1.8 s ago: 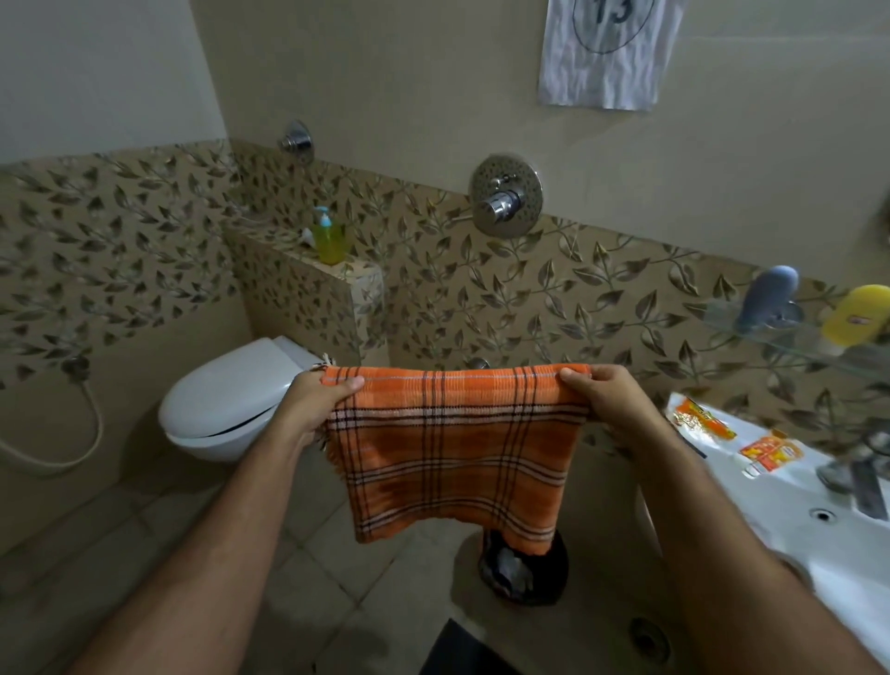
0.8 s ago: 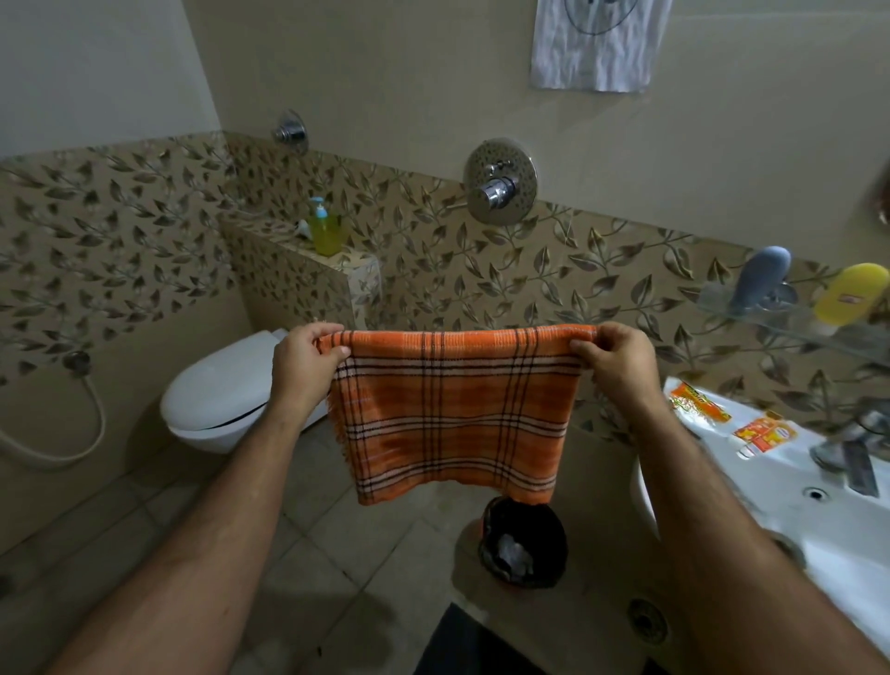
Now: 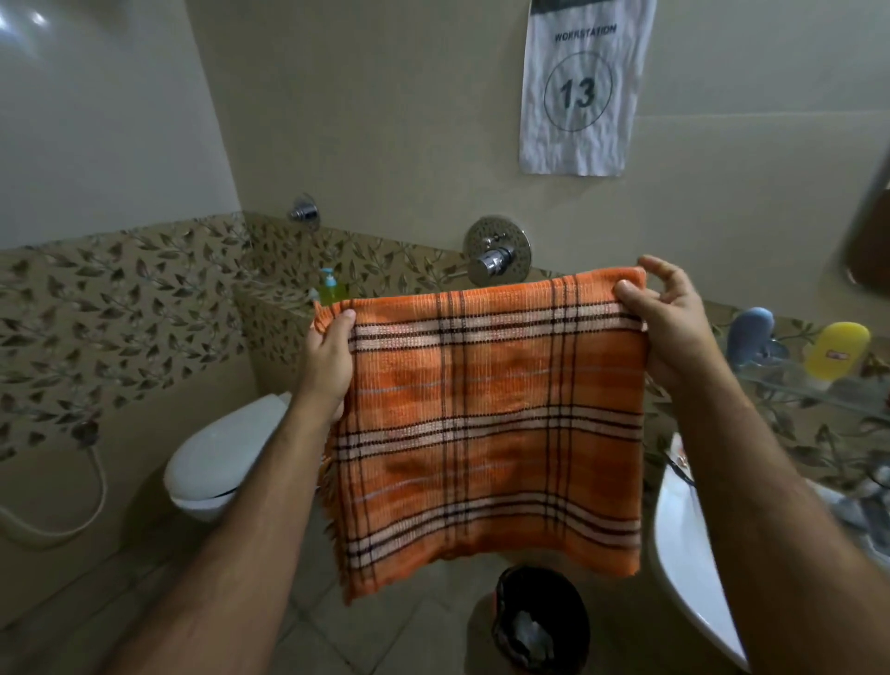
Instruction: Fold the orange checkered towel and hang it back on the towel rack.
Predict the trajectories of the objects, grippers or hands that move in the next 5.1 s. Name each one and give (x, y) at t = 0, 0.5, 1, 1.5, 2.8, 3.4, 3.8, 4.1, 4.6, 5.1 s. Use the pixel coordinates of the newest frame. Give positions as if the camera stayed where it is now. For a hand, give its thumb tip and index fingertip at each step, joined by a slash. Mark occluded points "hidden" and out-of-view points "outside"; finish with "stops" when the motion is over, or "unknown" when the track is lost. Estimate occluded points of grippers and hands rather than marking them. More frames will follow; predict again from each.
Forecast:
orange checkered towel: (484, 425) (458, 421) (469, 446) (460, 468) (475, 406) (490, 437) (478, 478) (497, 472) (527, 482) (512, 488)
left hand: (349, 309)/(363, 324) (315, 313)/(352, 337) (378, 425)/(393, 432) (374, 418)/(379, 431) (352, 383)/(345, 378) (454, 420)/(435, 385) (482, 412)/(476, 398) (471, 411)/(458, 391) (539, 394)/(534, 391) (486, 379)/(514, 398)
right hand: (614, 286)/(627, 264) (560, 343)/(536, 345) (563, 349)/(540, 357) (544, 410)/(536, 417) (590, 340)/(597, 340) (492, 329)/(501, 325) (530, 428)/(517, 358) (529, 393)/(522, 354) (537, 364)/(531, 349) (528, 384)/(525, 376)

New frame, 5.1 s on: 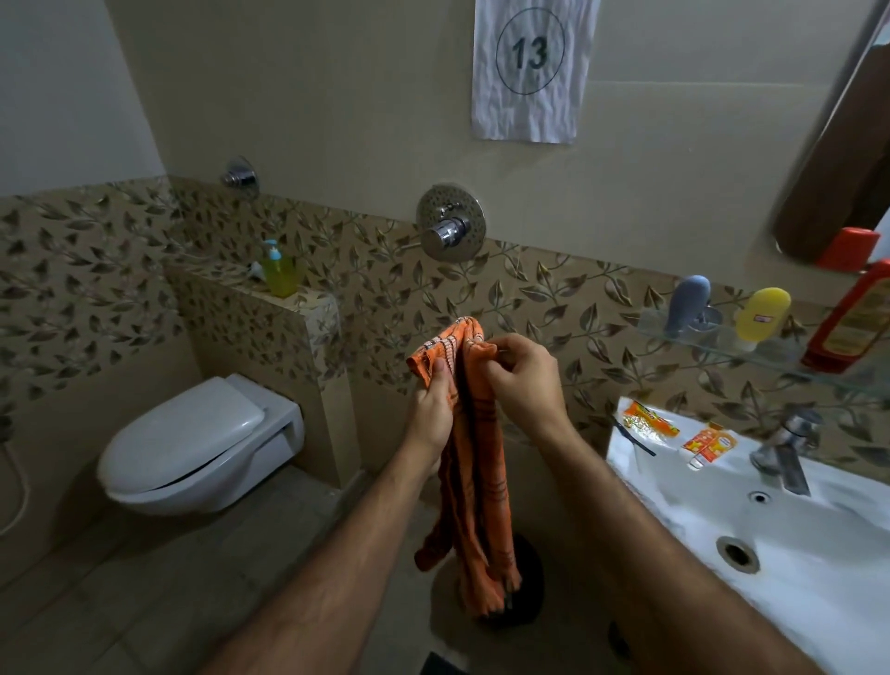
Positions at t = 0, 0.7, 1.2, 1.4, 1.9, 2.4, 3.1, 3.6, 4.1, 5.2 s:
orange checkered towel: (470, 459) (465, 462) (536, 421) (600, 396) (799, 386) outside outside outside outside outside
left hand: (442, 352)/(470, 370) (460, 349)/(489, 375) (517, 314)/(543, 336) (562, 287)/(604, 307) (773, 300)/(753, 308) outside outside outside outside outside
right hand: (484, 356)/(481, 348) (487, 355)/(468, 356) (589, 323)/(606, 303) (640, 334)/(626, 317) (860, 282)/(858, 279) outside outside outside unknown

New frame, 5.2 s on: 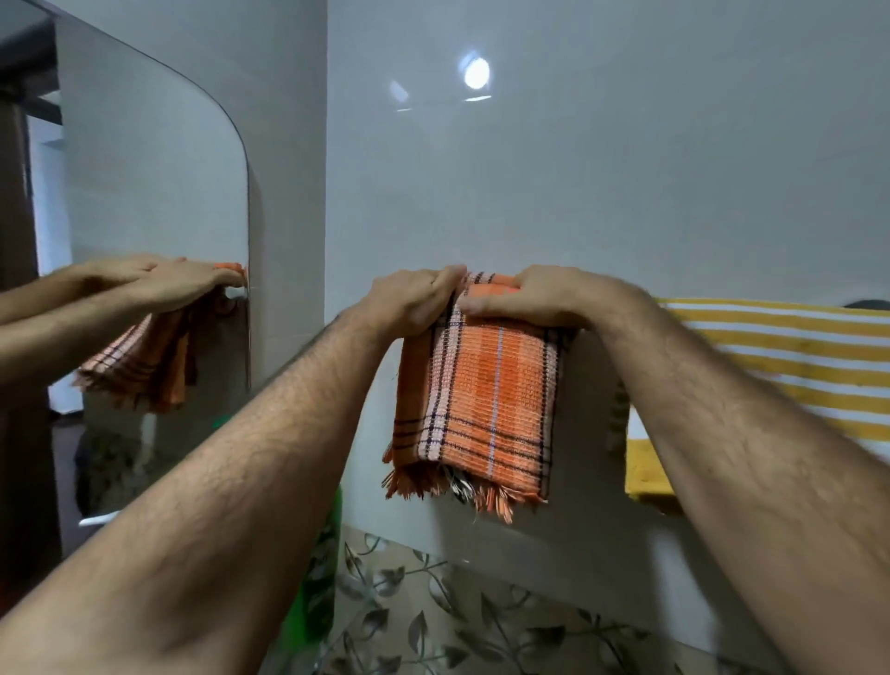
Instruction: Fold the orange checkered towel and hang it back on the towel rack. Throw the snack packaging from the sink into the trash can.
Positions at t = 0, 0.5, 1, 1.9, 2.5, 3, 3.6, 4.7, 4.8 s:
orange checkered towel: (477, 390) (480, 391) (475, 385) (484, 384) (489, 378) (492, 421) (492, 421) hidden hidden
left hand: (459, 265)/(451, 287) (465, 272)/(446, 283) (466, 349)/(456, 343) (451, 320)/(439, 345) (458, 395)/(428, 354) (461, 616)/(404, 542) outside unknown
right hand: (453, 307)/(498, 317) (459, 296)/(501, 331) (495, 372)/(561, 304) (502, 369)/(504, 372) (503, 418)/(535, 392) (514, 578)/(533, 533) outside outside outside

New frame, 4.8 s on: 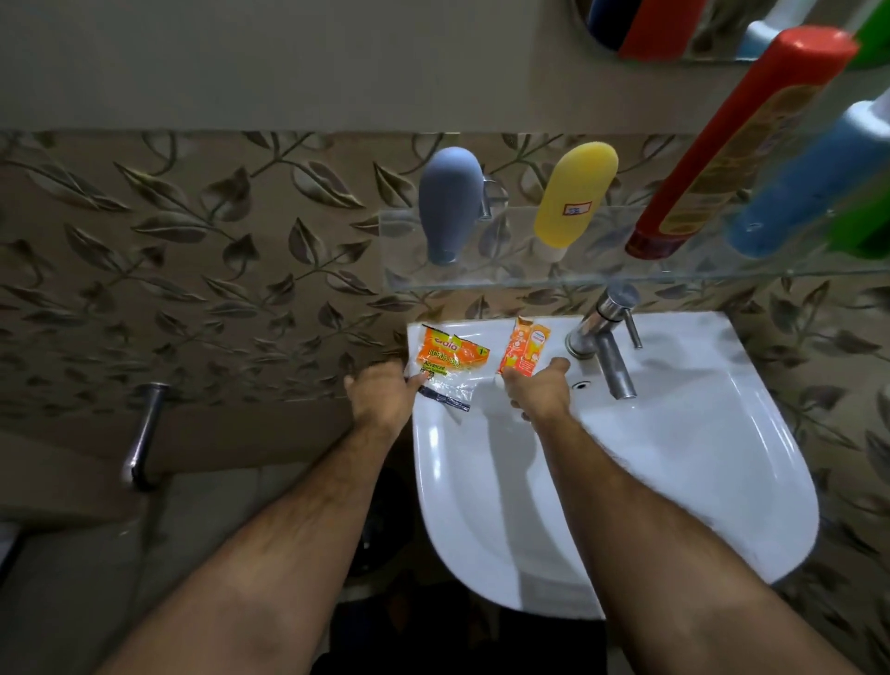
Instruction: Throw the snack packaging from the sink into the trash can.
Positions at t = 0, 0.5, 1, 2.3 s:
orange and silver snack wrapper: (448, 365) (404, 397) (260, 457) (335, 519)
small orange snack carton: (524, 347) (498, 361) (332, 396) (374, 515)
left hand: (420, 370)/(398, 377) (378, 411)/(381, 413) (240, 480)/(239, 478) (327, 529)/(324, 529)
right hand: (504, 368)/(542, 368) (486, 393)/(492, 389) (326, 435)/(333, 431) (371, 533)/(377, 528)

